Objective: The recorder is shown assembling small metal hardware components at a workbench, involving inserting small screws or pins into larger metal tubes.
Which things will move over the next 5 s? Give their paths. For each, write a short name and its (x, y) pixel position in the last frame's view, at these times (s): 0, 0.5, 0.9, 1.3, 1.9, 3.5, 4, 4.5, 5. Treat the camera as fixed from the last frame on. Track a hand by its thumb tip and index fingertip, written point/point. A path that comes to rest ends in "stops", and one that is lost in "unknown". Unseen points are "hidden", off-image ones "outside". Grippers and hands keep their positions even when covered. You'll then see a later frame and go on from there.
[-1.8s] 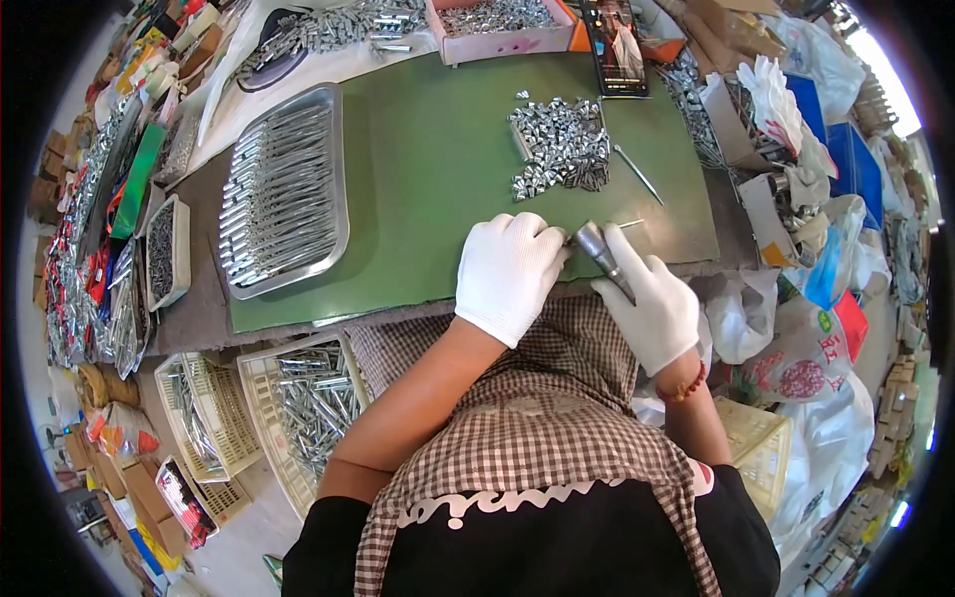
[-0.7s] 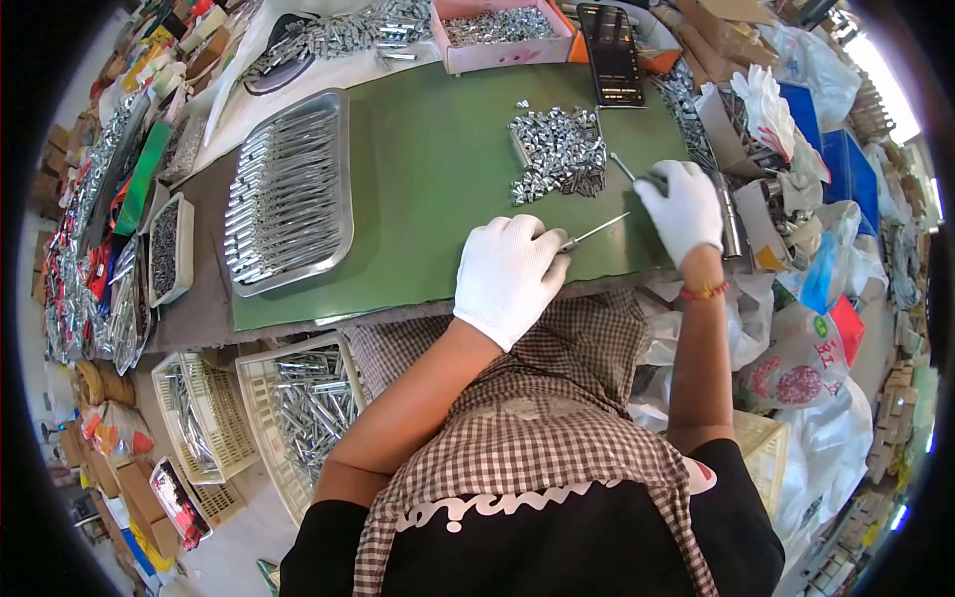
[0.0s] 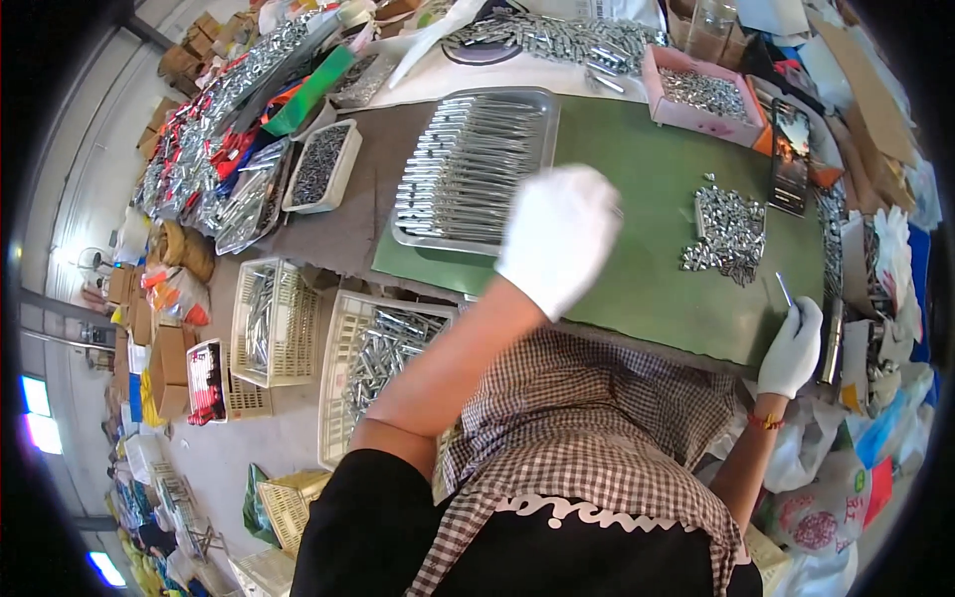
thick steel cylinder tapping tool: (831, 340) (831, 340) (831, 340) (831, 340) (831, 340) (831, 340) (831, 340) (831, 340) (796, 329)
metal tube with thin rod fitted: (552, 181) (446, 116) hidden hidden hidden hidden hidden hidden hidden
thin metal rod: (788, 298) (781, 293) (777, 292) (777, 292) (720, 325) (718, 321) (722, 321) stops
short metal tube: (698, 219) (698, 219) (699, 209) (701, 252) (699, 317) stops
left hand: (607, 217)/(598, 212) (445, 122)/(444, 121) (668, 219)/(681, 219) (670, 213)/(674, 207) (680, 321)/(686, 313) (685, 321)/(690, 310) (679, 324)/(677, 316) (681, 322)/(684, 314) (684, 323)/(691, 307)
right hand: (797, 309)/(801, 301) (790, 304)/(795, 297) (785, 303)/(790, 298) (785, 303)/(790, 300) (735, 334)/(736, 328) (717, 322)/(713, 313) (702, 324)/(703, 315) (720, 327)/(725, 310) (777, 352)/(809, 313)

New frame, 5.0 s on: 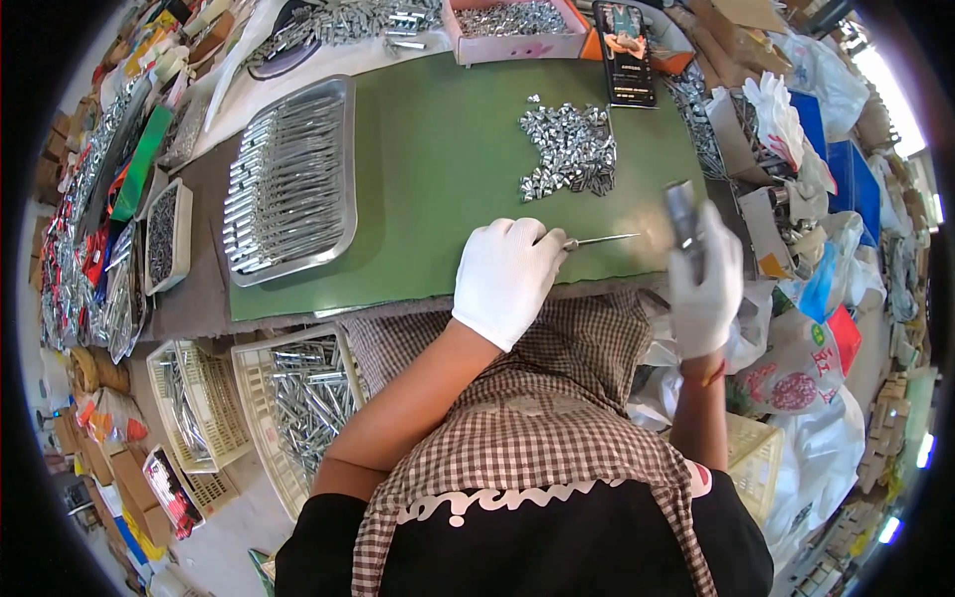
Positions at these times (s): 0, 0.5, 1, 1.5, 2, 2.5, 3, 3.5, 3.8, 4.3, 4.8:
thick steel cylinder tapping tool: (685, 224) (653, 241) (736, 230) stops
thin metal rod: (610, 127) (610, 127) (610, 127) (610, 127) (610, 127) (615, 115) (627, 109) (600, 225) (598, 234) (601, 239) (590, 238)
short metal tube: (404, 43) (404, 43) (404, 43) (404, 43) (404, 43) (404, 43) (445, 74) (501, 123) (558, 246) (567, 241) (566, 242)
left hand: (555, 257)/(557, 239) (562, 256)/(563, 238) (549, 246)/(539, 237) (264, 139)/(261, 134) (264, 139)/(261, 142) (339, 64)/(338, 61) (391, 49)/(385, 49) (465, 131)/(468, 115) (536, 263)/(546, 245) (554, 252)/(555, 238) (553, 254)/(555, 240)
right hand: (672, 253)/(695, 203) (642, 269)/(670, 223) (680, 214)/(686, 190) (671, 205)/(674, 193) (630, 130)/(634, 131) (613, 124)/(625, 125) (625, 132)/(633, 126) (607, 237)/(602, 228) (609, 243)/(605, 236) (612, 247)/(611, 240) (604, 236)/(603, 229)

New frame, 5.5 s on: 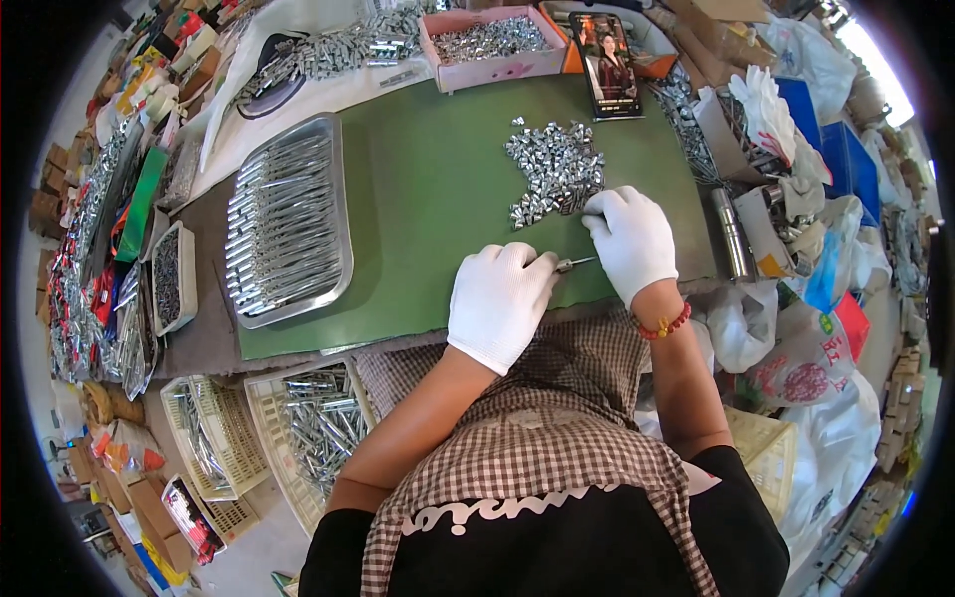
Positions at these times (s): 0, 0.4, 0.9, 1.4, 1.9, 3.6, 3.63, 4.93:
left hand: (550, 277)/(551, 263) (550, 277)/(550, 262) (552, 277)/(552, 262) (549, 275)/(549, 260) (548, 281)/(544, 269) (409, 224)/(402, 217) (354, 203)/(350, 195) (218, 299)/(221, 272)
right hand: (592, 217)/(596, 212) (591, 212)/(596, 208) (593, 213)/(598, 210) (590, 257)/(582, 249) (573, 269)/(564, 256) (660, 229)/(663, 212) (662, 229)/(664, 213) (388, 132)/(392, 118)

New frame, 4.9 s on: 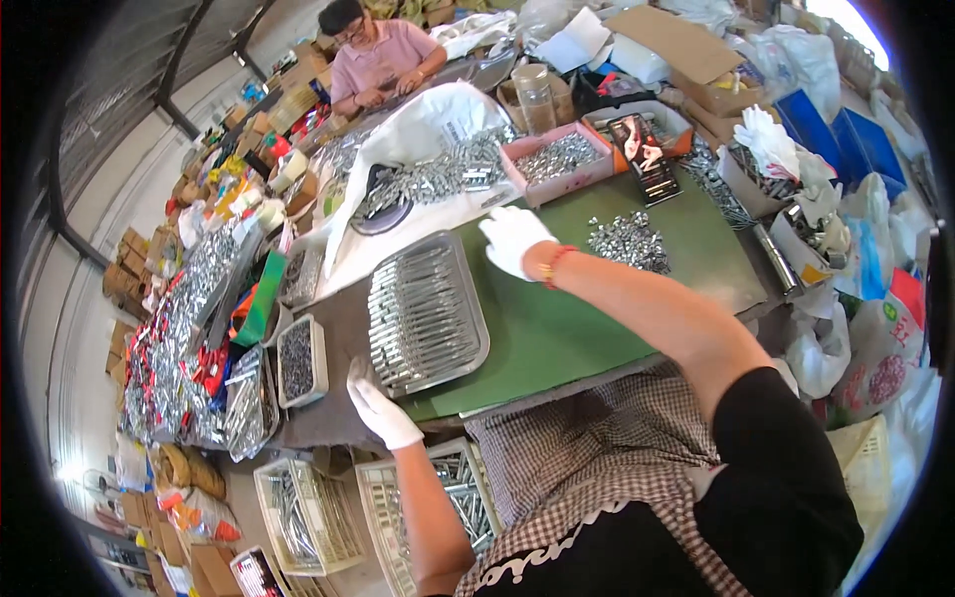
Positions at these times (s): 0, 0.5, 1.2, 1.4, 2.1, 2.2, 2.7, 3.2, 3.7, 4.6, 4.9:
left hand: (355, 380)/(355, 360) (356, 374)/(356, 356) (358, 358)/(357, 344) (351, 361)/(349, 351) (325, 360)/(315, 352) (365, 373)/(341, 357) (656, 410)/(651, 402) (600, 404)/(602, 389) (580, 417)/(578, 407) (585, 417)/(580, 412) (593, 412)/(588, 406)
right hand: (492, 246)/(492, 234) (481, 226)/(475, 212) (458, 269)/(466, 270) (448, 274)/(453, 273) (828, 362)/(838, 330) (878, 420)/(884, 403) (793, 536)/(802, 541) (814, 498)/(829, 510) (810, 481)/(827, 481) (814, 482)/(814, 482) (822, 479)/(821, 479)

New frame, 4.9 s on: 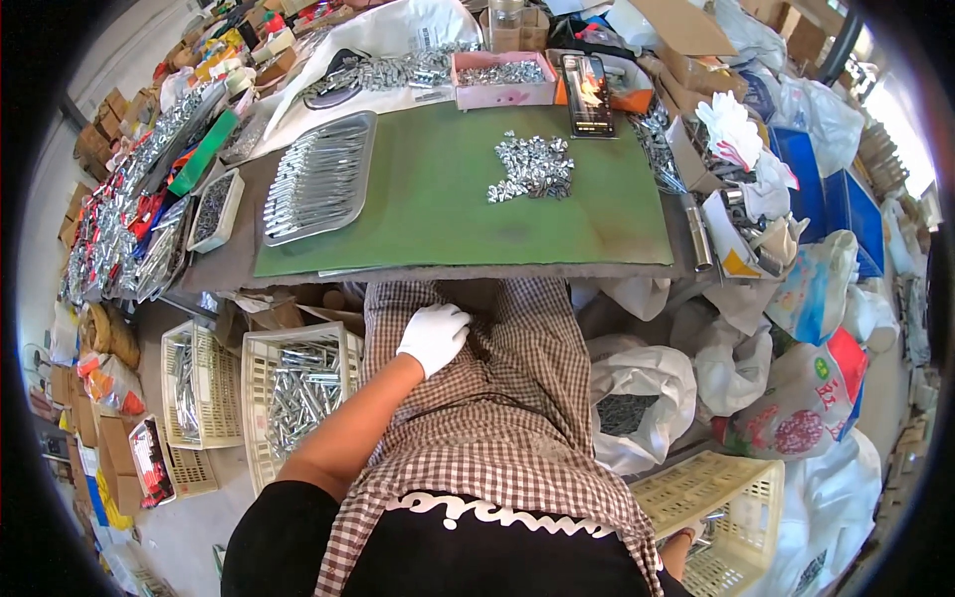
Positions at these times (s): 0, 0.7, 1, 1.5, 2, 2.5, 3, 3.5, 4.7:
bunch of long metal tubes: hidden (716, 577) (796, 548) (613, 364) (530, 375) (532, 376) (528, 379) (520, 376) (484, 355)
left hand: (466, 329)/(464, 322) (494, 309)/(494, 301) (491, 308)/(492, 298) (515, 320)/(524, 314) (526, 317)/(557, 333) (513, 310)/(530, 311) (535, 358)/(544, 334) (522, 353)/(539, 348) (482, 326)/(498, 332)
right hand: (704, 504)/(703, 504) (738, 563)/(735, 564) (810, 549)/(809, 542) (610, 385)/(621, 358) (529, 381)/(533, 363) (547, 380)/(531, 370) (538, 371)/(524, 379) (522, 367)/(517, 362) (504, 378)/(516, 355)

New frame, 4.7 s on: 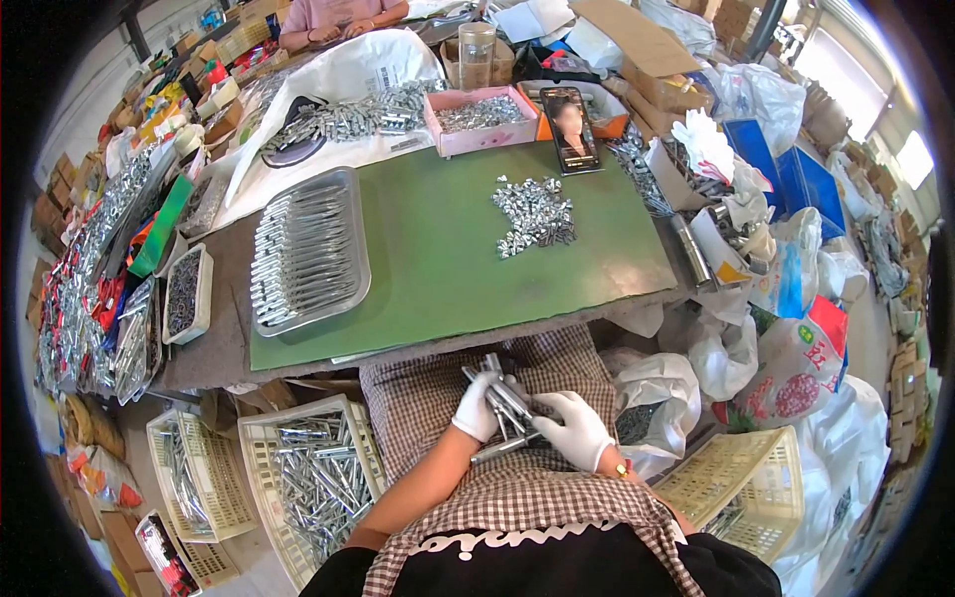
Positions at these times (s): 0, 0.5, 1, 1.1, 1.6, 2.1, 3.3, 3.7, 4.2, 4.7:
bunch of long metal tubes: (504, 403) (496, 403) (484, 395) (487, 396) (496, 397) (498, 398) (507, 400) (507, 401) (507, 400) (470, 416)
long metal tube: (504, 448) (530, 438) (563, 433) (560, 420) hidden hidden hidden hidden hidden hidden
long metal tube: hidden hidden hidden hidden hidden hidden hidden (811, 441) (522, 407) hidden
left hand: (493, 373)/(509, 376) (489, 370)/(501, 381) (473, 366)/(489, 374) (476, 369)/(496, 372) (483, 370)/(499, 367) (481, 371)/(502, 371) (504, 383)/(519, 376) (506, 384)/(519, 375) (496, 384)/(522, 370) (477, 397)/(480, 373)
right hand: (535, 422)/(538, 397) (534, 444)/(535, 433) (575, 440)/(576, 433) (582, 428)/(581, 423) (541, 395)/(545, 385) (675, 375)/(675, 357) (733, 480)/(728, 472) (805, 433)/(813, 429) (538, 379)/(537, 361) (470, 380)/(466, 365)

